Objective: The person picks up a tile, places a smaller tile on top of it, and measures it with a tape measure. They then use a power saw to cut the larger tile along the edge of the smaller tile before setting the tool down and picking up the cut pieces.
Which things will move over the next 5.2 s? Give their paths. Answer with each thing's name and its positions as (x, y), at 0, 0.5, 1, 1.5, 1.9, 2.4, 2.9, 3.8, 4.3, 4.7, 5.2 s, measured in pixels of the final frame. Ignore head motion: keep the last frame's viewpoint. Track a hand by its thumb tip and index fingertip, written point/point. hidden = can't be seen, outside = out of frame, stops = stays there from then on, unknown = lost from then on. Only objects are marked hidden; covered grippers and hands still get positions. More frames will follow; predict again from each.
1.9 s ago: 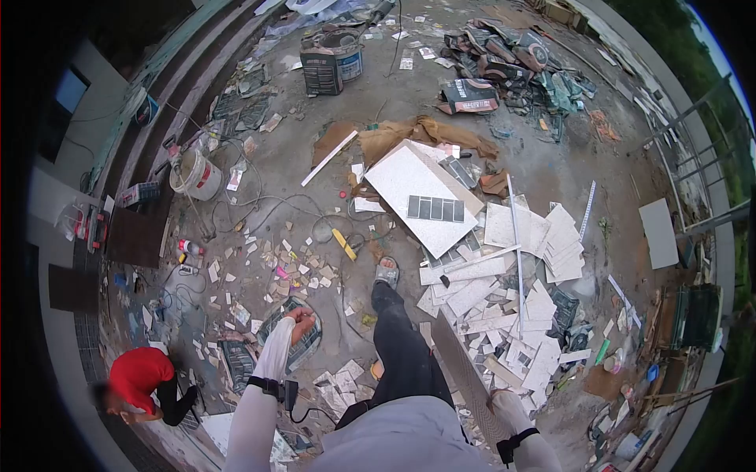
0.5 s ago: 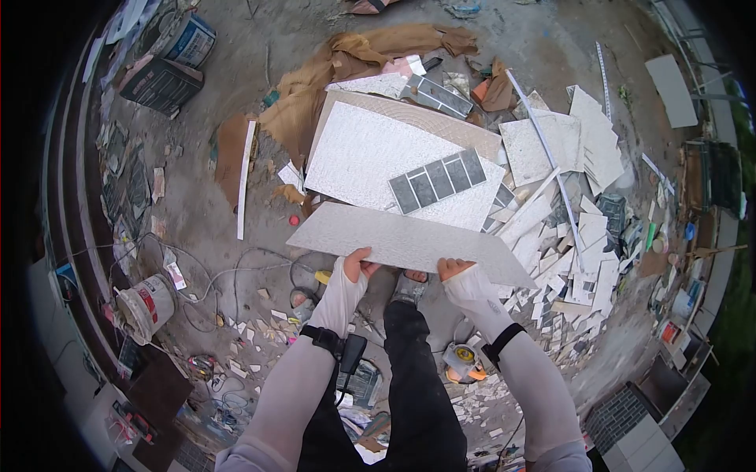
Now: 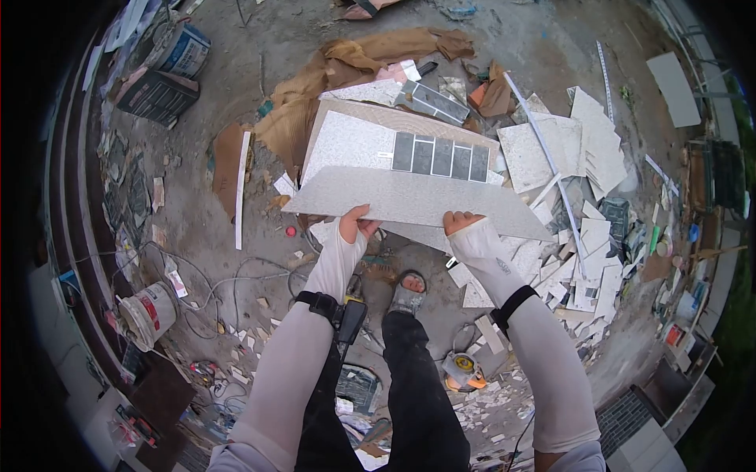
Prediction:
large white speckled tile: (413, 201) (405, 217) (411, 206) (409, 205) (413, 205) (412, 203) (420, 209) (407, 199) (405, 204) (405, 206) (426, 193)
gray brick-pattern tile with white tag: (441, 158) (441, 158) (441, 158) (445, 151) (452, 147) (445, 153) (427, 180) (421, 209) (443, 217) stops
left hand: (366, 207)/(368, 204) (347, 236)/(355, 235) (345, 218)/(353, 222) (405, 161)/(404, 140) (410, 166)/(426, 130) (407, 170)/(414, 133) (388, 201)/(388, 163) (393, 223)/(389, 193) (367, 245)/(361, 233) (355, 233)/(358, 236) (371, 167)/(365, 158)
right hand: (456, 234)/(456, 231) (438, 276)/(444, 261) (483, 252)/(482, 261) (478, 255)/(487, 254) (473, 258)/(480, 261) (478, 258)/(475, 262) (479, 260)/(474, 265) (480, 261)/(477, 261) (488, 246)/(491, 247) (497, 234)/(493, 240) (467, 261)/(456, 268)

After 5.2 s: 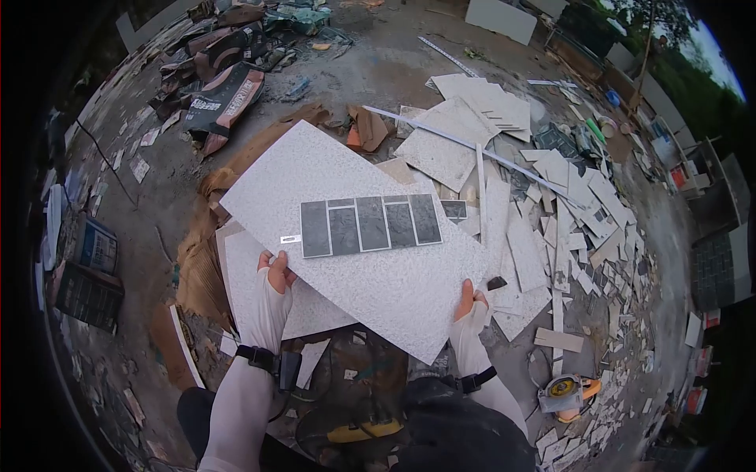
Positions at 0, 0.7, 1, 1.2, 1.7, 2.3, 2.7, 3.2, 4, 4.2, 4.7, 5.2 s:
large white speckled tile: (360, 242) (384, 245) (388, 244) (386, 246) (338, 238) (343, 243) (390, 258) (393, 257) (402, 254) stops
gray brick-pattern tile with white tag: (371, 225) (371, 225) (371, 225) (371, 225) (371, 225) (371, 225) (371, 225) (356, 265) (297, 273) (294, 272) (271, 297) (264, 280)
left hand: (282, 252)/(274, 251) (310, 236)/(303, 242) (339, 274)/(319, 262) (345, 268)/(319, 255) (252, 284)/(229, 271) (268, 302)/(247, 300) (269, 269)/(254, 264) (278, 266)/(264, 257) (326, 343)/(293, 306) (313, 337)/(283, 307) (241, 284)/(228, 280) (284, 267)/(261, 256)
right hand: (467, 282)/(463, 301) (467, 305)/(463, 317) (499, 281)/(506, 284) (479, 295)/(489, 299) (371, 285)/(377, 268) (423, 171)/(443, 157) (488, 240)/(507, 238) (425, 261)/(449, 243) (340, 239)/(356, 215) (335, 227)/(336, 197) (364, 336)/(372, 324) (337, 306)/(344, 291)

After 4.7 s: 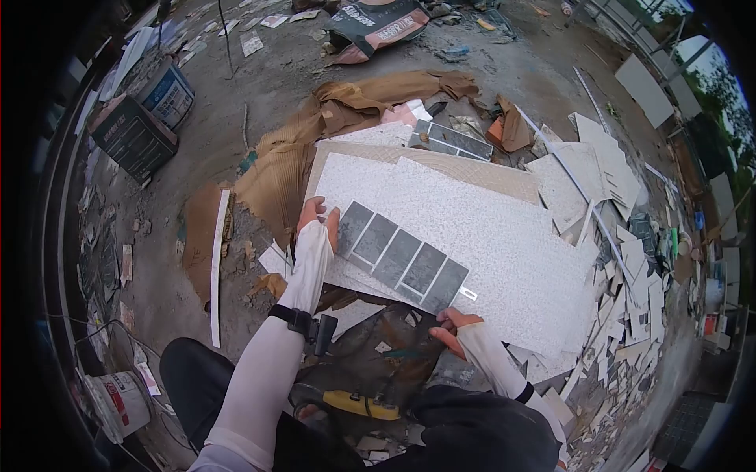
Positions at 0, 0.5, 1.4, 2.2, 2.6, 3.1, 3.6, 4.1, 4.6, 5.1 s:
gray brick-pattern tile with white tag: (399, 257) (407, 238) (390, 222) (384, 224) (381, 227) (381, 227) (383, 226) (382, 226) (383, 223) (399, 226)
left hand: (336, 212)/(320, 201) (399, 222)/(374, 196) (357, 286)/(341, 261) (352, 286)/(335, 277) (350, 287)/(333, 280) (353, 285)/(335, 278) (353, 286)/(334, 280) (353, 284)/(334, 281) (333, 266)/(327, 246) (374, 255)/(404, 213)
right hand: (439, 328)/(450, 319) (429, 286)/(438, 274) (435, 175)/(446, 172) (431, 173)/(441, 174) (430, 173)/(442, 175) (429, 173)/(441, 175) (432, 174)/(443, 175) (433, 173)/(443, 175) (479, 200)/(484, 199) (520, 439)/(513, 443)

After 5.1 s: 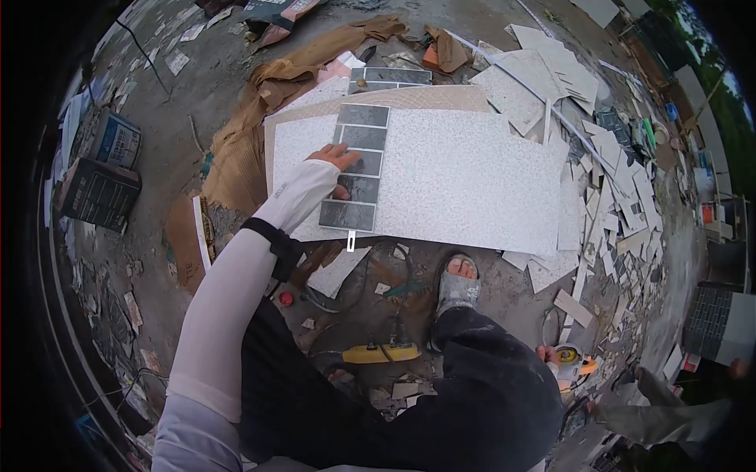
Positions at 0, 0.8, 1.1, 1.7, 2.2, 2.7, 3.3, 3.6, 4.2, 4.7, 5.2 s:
orange and gray power saw: (572, 363) (572, 363) (572, 363) (572, 363) (572, 363) (572, 363) (572, 363) (572, 363) (569, 363) (556, 384) (564, 368)
left hand: (340, 200)/(356, 152) (318, 183)/(308, 193) (313, 184)/(307, 198) (315, 185)/(307, 198) (317, 185)/(307, 197) (337, 134)/(319, 136) (369, 100)/(343, 95) (385, 108)/(347, 91) (338, 172)/(350, 123) (337, 210)/(359, 153) (334, 213)/(352, 156)
right hand: (542, 345)/(536, 352) (397, 227)/(395, 218) (377, 225)/(379, 216) (378, 227)/(378, 214) (379, 228)/(380, 216) (489, 270)/(491, 254) (537, 338)/(540, 332) (562, 347)/(568, 343) (553, 310)/(551, 310) (581, 376)/(576, 375) (591, 356)/(590, 361)

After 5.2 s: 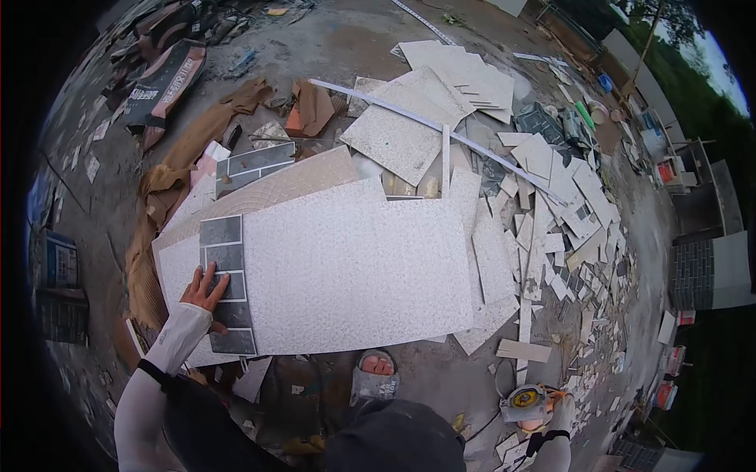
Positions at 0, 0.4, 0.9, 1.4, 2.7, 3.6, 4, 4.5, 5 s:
measuring tape strip: (446, 131) (439, 128) (461, 73) (412, 215) (433, 208) (431, 209) (429, 208) (415, 310) (402, 324)
left hand: (222, 339)/(223, 278) (220, 338)/(222, 279) (223, 336)/(227, 278) (223, 336)/(227, 277) (251, 323)/(220, 278) unknown
right hand: (556, 393)/(556, 396) (478, 155)/(479, 138) (508, 111)/(517, 119) (489, 221)/(492, 221) (475, 205)/(468, 200) (477, 207)/(466, 199) (479, 206)/(468, 199) (494, 302)/(485, 300) (482, 310)/(472, 306)

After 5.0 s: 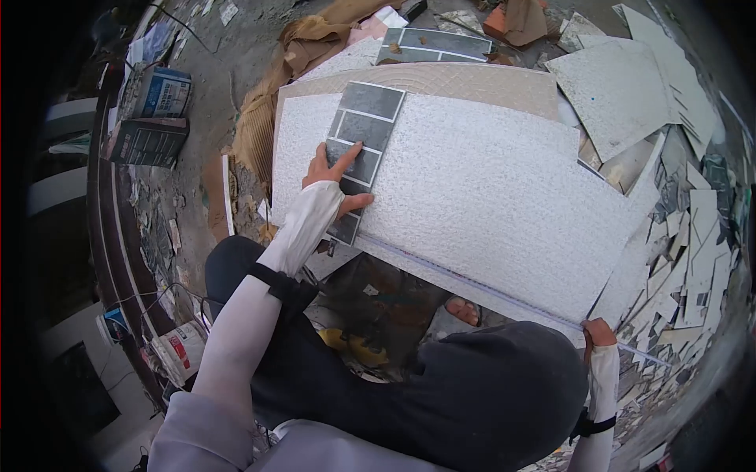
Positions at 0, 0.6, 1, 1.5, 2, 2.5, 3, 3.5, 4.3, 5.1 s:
measuring tape strip: (520, 303) (557, 324) (555, 317) (694, 271) (682, 227) (682, 227) (682, 227) (682, 227) hidden hidden
orange and gray power saw: (542, 426) (542, 426) (542, 426) (542, 426) (538, 435) (529, 445) outside (362, 459) (382, 107) (366, 106)
left hand: (366, 202)/(356, 147) (360, 192)/(355, 139) (368, 196)/(356, 139) (355, 211)/(356, 146) (319, 197)/(352, 135) (333, 217)/(358, 146) (332, 218)/(356, 148) (338, 212)/(357, 147) unknown
right hand: (586, 332)/(582, 324) (586, 347)/(584, 331) (591, 344)/(590, 328) (609, 408)/(617, 405) (565, 432)/(558, 431) (563, 373)/(562, 366) (554, 444)/(552, 431) outside/(533, 449) (435, 112)/(436, 114) (420, 107)/(419, 114)

